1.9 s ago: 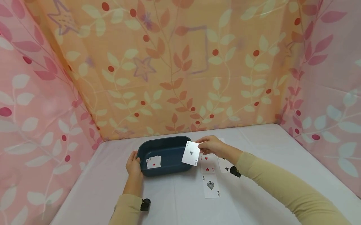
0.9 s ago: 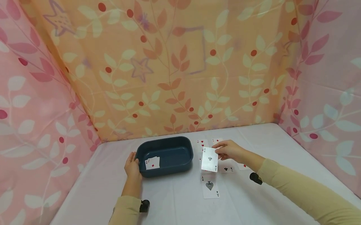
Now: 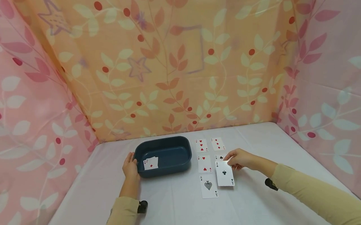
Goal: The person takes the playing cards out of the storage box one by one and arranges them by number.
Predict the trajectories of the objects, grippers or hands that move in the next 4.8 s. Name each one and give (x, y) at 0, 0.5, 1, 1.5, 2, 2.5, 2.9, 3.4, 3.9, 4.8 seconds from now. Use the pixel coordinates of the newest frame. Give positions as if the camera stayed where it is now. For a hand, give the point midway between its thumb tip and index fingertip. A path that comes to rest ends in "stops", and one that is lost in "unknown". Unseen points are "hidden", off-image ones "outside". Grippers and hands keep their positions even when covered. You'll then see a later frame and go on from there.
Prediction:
ace of clubs playing card: (225, 173) (228, 179) (229, 183) (225, 187) stops
right hand: (226, 165) (229, 170) (231, 174) (230, 172) (214, 160) (194, 155) (186, 152) (180, 151) (173, 152) (158, 156)

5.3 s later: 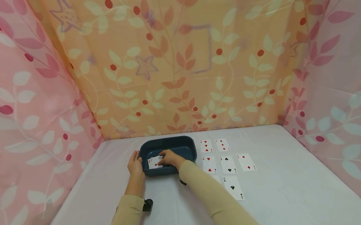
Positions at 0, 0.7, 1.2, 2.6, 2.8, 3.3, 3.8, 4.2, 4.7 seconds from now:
ace of diamonds playing card: (156, 163) (152, 164) (152, 161) (174, 152) (178, 152) (185, 151) (194, 151) (201, 151) (208, 153)
right hand: (157, 161) (155, 164) (154, 161) (180, 144) (184, 144) (191, 143) (200, 143) (207, 143) (214, 144)

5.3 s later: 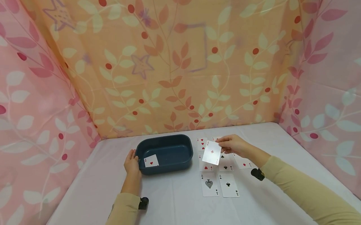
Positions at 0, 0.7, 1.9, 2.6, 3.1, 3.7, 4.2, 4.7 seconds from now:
ace of diamonds playing card: (212, 152) (223, 154) (236, 162) (243, 166) (247, 172) (251, 180) (251, 181) (251, 183)
right hand: (217, 144) (226, 146) (237, 152) (243, 156) (247, 161) (252, 169) stops

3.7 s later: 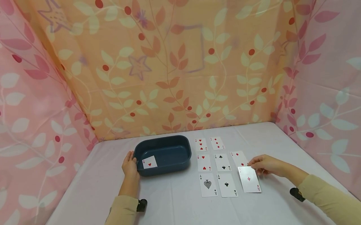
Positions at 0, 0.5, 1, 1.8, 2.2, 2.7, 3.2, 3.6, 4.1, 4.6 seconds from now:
right hand: (249, 169) (249, 170) (249, 171) (250, 168) (238, 161) (221, 154) (206, 150) (196, 148) (187, 147) (173, 147)

